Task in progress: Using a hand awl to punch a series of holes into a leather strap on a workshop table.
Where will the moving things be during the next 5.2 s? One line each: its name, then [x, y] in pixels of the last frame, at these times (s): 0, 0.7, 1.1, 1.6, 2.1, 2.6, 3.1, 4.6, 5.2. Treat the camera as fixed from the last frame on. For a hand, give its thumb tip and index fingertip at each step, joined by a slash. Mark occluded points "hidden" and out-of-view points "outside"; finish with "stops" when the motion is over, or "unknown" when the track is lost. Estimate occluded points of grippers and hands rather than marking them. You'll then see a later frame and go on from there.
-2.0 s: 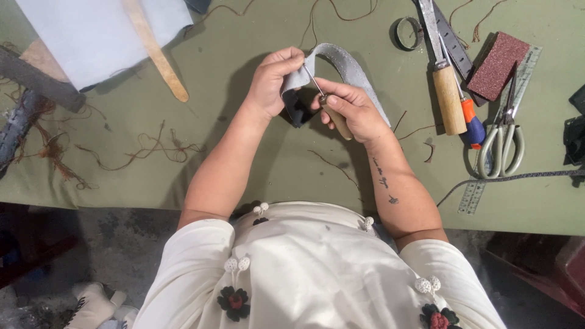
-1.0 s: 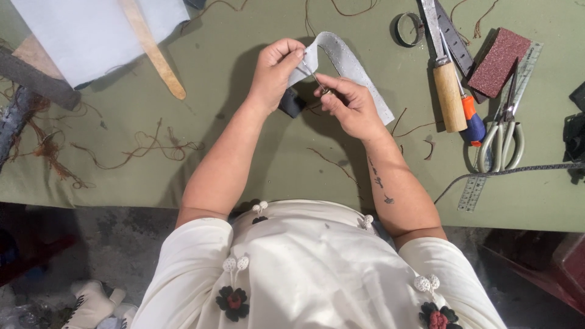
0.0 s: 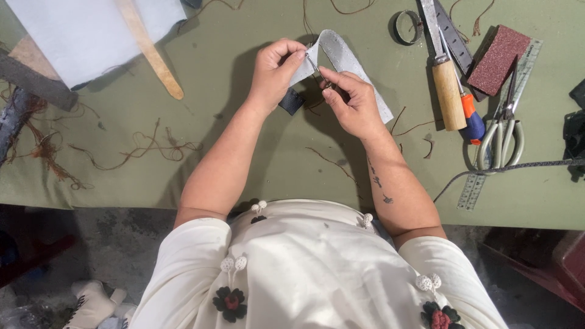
black and grey leather strap: [323, 37] [324, 39] [339, 48] [369, 56] [365, 57] [368, 52] [356, 42] [318, 43] [326, 42]
wooden-handled awl: [327, 84] [333, 90] [362, 87] [357, 89] [366, 87] [370, 83] [335, 90] [320, 92] [321, 94]
long brown stitching thread: [305, 11] [305, 11] [305, 11] [305, 11] [330, 31] [329, 30] [312, 25] [313, 13] [313, 13]
left hand: [302, 52]/[306, 58] [309, 63]/[308, 60] [314, 69]/[318, 81] [321, 73]/[321, 88] [311, 69]/[317, 84] [322, 69]/[325, 74] [304, 54]/[308, 55] [290, 62]/[304, 55] [301, 58]/[303, 62]
right hand: [324, 90]/[321, 69] [329, 93]/[324, 74] [342, 78]/[341, 64] [334, 77]/[332, 77] [344, 74]/[344, 77] [353, 68]/[358, 57] [331, 95]/[329, 82] [317, 96]/[313, 76] [316, 98]/[315, 79]

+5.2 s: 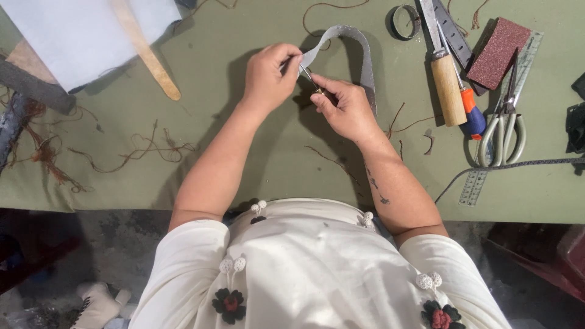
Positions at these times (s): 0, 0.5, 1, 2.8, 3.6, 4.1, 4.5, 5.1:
black and grey leather strap: [322, 39] [328, 42] [332, 39] [328, 47] [335, 39] [332, 44] [333, 48] [330, 53]
wooden-handled awl: [318, 91] [321, 88] [328, 83] [324, 86] [329, 76] [328, 82] [326, 84] [323, 88]
long brown stitching thread: [309, 9] [309, 9] [307, 9] [284, 44] [354, 46] stops
left hand: [297, 56]/[299, 60] [307, 66]/[309, 69] [312, 71]/[314, 63] [244, 34]/[253, 40] [323, 71]/[312, 38] [314, 66]/[311, 54] [313, 63]/[313, 59] [304, 57]/[303, 64]
right hand: [314, 96]/[312, 76] [314, 89]/[314, 68] [325, 84]/[326, 59] [321, 85]/[317, 64] [330, 77]/[326, 57] [323, 84]/[321, 63] [321, 85]/[317, 66] [315, 90]/[315, 66]

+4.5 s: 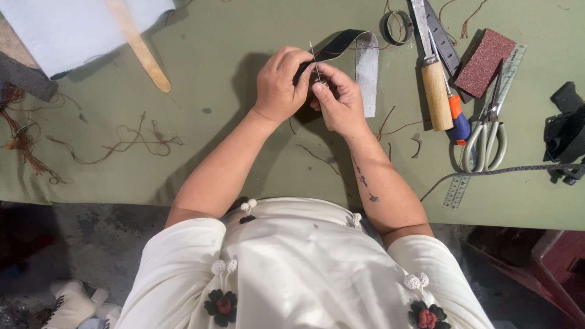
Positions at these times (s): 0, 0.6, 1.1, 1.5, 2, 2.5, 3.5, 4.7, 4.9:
black and grey leather strap: [329, 49] [326, 53] [318, 48] [318, 51] [324, 52] [314, 40] [313, 40] [312, 42] [313, 46]
wooden-handled awl: [321, 84] [317, 88] [315, 91] [315, 104] [316, 92] [313, 92] [313, 94] [318, 94] [321, 95]
left hand: [309, 62]/[309, 59] [300, 56]/[299, 63] [293, 51]/[293, 58] [293, 51]/[293, 59] [296, 52]/[300, 53] [292, 50]/[296, 56] [294, 55]/[296, 63] [298, 57]/[296, 65] [299, 59]/[297, 67]
right hand: [316, 85]/[313, 66] [310, 90]/[310, 66] [307, 92]/[308, 65] [310, 93]/[303, 67] [308, 94]/[307, 65] [306, 95]/[304, 67] [306, 97]/[304, 64] [313, 98]/[307, 70] [316, 101]/[308, 73]

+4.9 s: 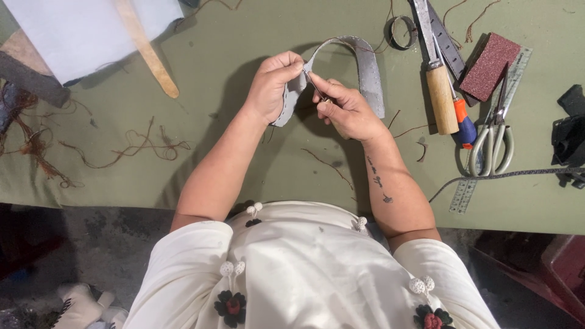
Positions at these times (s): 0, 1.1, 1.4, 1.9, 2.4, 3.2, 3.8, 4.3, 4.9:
black and grey leather strap: [316, 50] [318, 41] [320, 38] [321, 41] [324, 35] [319, 31] [305, 25] [93, 22] outside
wooden-handled awl: [324, 99] [323, 90] [326, 86] [334, 85] [392, 97] [530, 101] [550, 134] [558, 144] [525, 123]
long brown stitching thread: [366, 48] [355, 48] [312, 74] [322, 69] [353, 65] [397, 59] [403, 91] [215, 5] outside
flat wooden stick: [146, 48] [146, 48] [146, 48] [146, 48] [146, 48] [146, 48] [146, 48] [146, 48] [102, 32]
left hand: [303, 64]/[301, 71] [304, 62]/[308, 63] [302, 61]/[305, 59] [307, 70]/[309, 70] [299, 61]/[302, 64] [286, 50]/[290, 52] [274, 48]/[277, 47] outside/[25, 25] [76, 20]/[86, 15]
right hand: [319, 104]/[312, 77] [319, 94]/[316, 71] [322, 91]/[322, 66] [328, 86]/[334, 55] [399, 69]/[410, 39] [569, 84]/[583, 57] [517, 127]/[575, 101] outside [530, 101]/[536, 90]

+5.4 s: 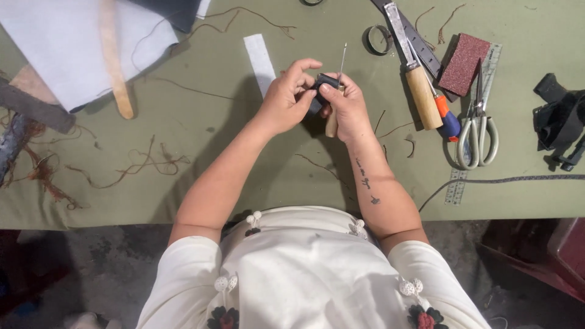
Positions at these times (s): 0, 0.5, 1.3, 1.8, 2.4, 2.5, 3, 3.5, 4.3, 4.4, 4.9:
black and grey leather strap: [315, 87] [331, 94] [301, 77] [299, 71] [299, 72] [297, 72] [292, 73] [291, 73] [285, 67] [285, 67] [293, 61]
wooden-handled awl: [335, 101] [371, 94] [363, 92] [360, 88] [310, 97] [312, 96] [310, 98] [309, 99] [312, 97] [312, 97] [314, 102]
left hand: [312, 92]/[320, 68] [296, 133]/[298, 123] [286, 84]/[286, 67] [303, 68]/[306, 68] [289, 72]/[299, 70] [288, 68]/[297, 68] [284, 63]/[294, 62] [285, 64]/[294, 64] [294, 64]/[292, 65] stops
right hand: [323, 86]/[325, 79] [376, 63]/[384, 58] [361, 66]/[372, 56] [364, 70]/[382, 52] [309, 104]/[306, 78] [310, 101]/[308, 76] [309, 102]/[306, 81] [307, 102]/[304, 83] [310, 97]/[306, 78] stops

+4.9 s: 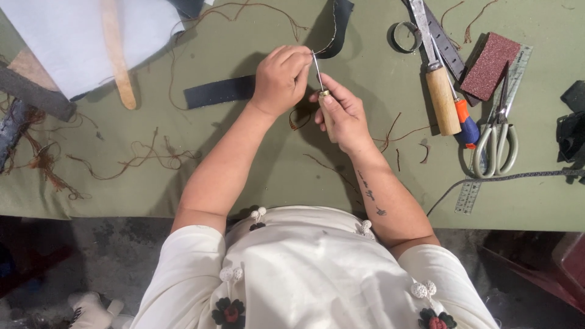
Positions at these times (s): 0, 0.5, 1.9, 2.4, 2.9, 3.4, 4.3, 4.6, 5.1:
black and grey leather strap: [306, 57] [310, 59] [298, 69] [312, 66] [315, 70] [277, 73] [318, 71] [321, 70] [312, 78]
left hand: [304, 59]/[308, 63] [307, 60]/[310, 66] [304, 60]/[307, 61] [304, 63]/[305, 69] [311, 72]/[312, 75] [184, 94]/[196, 77] [315, 62]/[323, 55] [317, 68]/[322, 66] [311, 58]/[313, 63]
right hand: [325, 97]/[321, 75] [328, 97]/[321, 76] [321, 97]/[316, 81] [321, 97]/[320, 74] [326, 92]/[325, 71] [333, 90]/[332, 68] [330, 89]/[328, 71] stops

